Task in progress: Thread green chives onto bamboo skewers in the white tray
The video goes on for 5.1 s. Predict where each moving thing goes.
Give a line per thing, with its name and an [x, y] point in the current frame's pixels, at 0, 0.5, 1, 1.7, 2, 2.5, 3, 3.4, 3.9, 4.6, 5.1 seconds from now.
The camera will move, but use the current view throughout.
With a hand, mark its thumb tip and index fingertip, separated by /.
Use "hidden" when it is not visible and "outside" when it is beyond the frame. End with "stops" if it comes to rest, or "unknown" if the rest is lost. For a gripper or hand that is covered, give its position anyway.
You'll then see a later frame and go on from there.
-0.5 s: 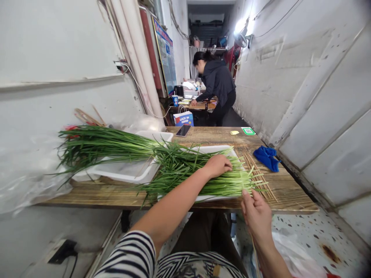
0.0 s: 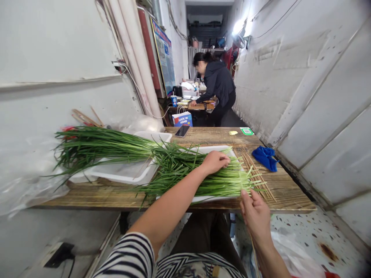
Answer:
left hand: [229, 161]/[230, 165] [227, 166]/[229, 166] [232, 164]/[233, 164] [235, 167]/[236, 170] stops

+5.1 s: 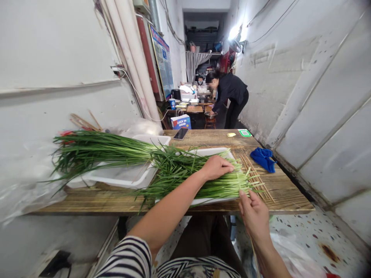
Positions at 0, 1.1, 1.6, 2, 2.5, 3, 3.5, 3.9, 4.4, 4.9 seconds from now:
left hand: [233, 170]/[234, 171] [233, 171]/[236, 173] [227, 165]/[231, 168] [227, 168]/[229, 166] [228, 166]/[229, 167] [223, 160]/[226, 160] [233, 166]/[235, 164] [232, 168]/[236, 166] stops

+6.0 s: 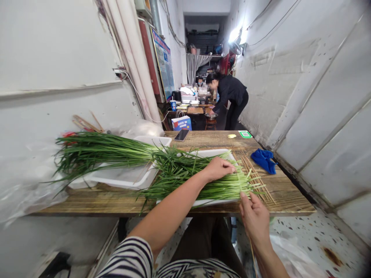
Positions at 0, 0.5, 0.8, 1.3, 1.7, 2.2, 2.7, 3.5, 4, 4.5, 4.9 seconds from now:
left hand: [234, 170]/[235, 171] [235, 173]/[236, 174] [235, 169]/[235, 170] [235, 171]/[235, 171] [235, 171]/[235, 171] [235, 170]/[235, 171] [235, 171]/[235, 170] [234, 171]/[235, 171] [235, 172]/[235, 173] [228, 163]/[229, 169] [231, 166]/[234, 167]

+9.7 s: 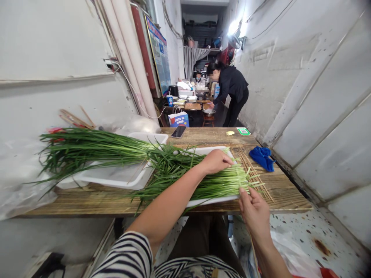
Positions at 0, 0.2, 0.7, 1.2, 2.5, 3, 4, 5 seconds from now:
bamboo skewer: [246, 219] [246, 219] [246, 219] [245, 218] [246, 218] [249, 206] [248, 196] [225, 142]
bunch of green chives: [214, 183] [214, 183] [214, 183] [214, 183] [215, 184] [211, 179] [211, 177] [181, 153]
left hand: [230, 165]/[234, 165] [230, 166]/[234, 165] [229, 166]/[234, 167] [228, 166]/[234, 168] [229, 166]/[236, 168] [231, 163]/[231, 159] [233, 158]/[229, 160] [184, 159]/[174, 133]
right hand: [240, 187]/[243, 196] [240, 186]/[242, 196] [239, 187]/[241, 193] [240, 187]/[242, 196] [240, 188]/[240, 195] [238, 181]/[237, 182] [239, 177]/[235, 187] [197, 123]/[203, 133]

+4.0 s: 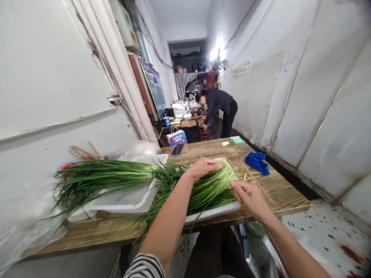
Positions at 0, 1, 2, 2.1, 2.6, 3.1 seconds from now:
bamboo skewer: [242, 198] [211, 154] [223, 129] [224, 133] [302, 77] [265, 88]
bunch of green chives: [209, 186] [179, 169] [185, 149] [185, 149] [204, 89] [197, 102]
left hand: [224, 166]/[223, 169] [183, 174]/[172, 152] [221, 202]/[231, 186] [219, 177]/[219, 158] [206, 177]/[199, 164] [153, 163]/[122, 134]
right hand: [231, 182]/[231, 192] [188, 142]/[194, 149] [197, 111]/[197, 116] [196, 115]/[197, 119] [234, 34]/[236, 29] [211, 52]/[213, 43]

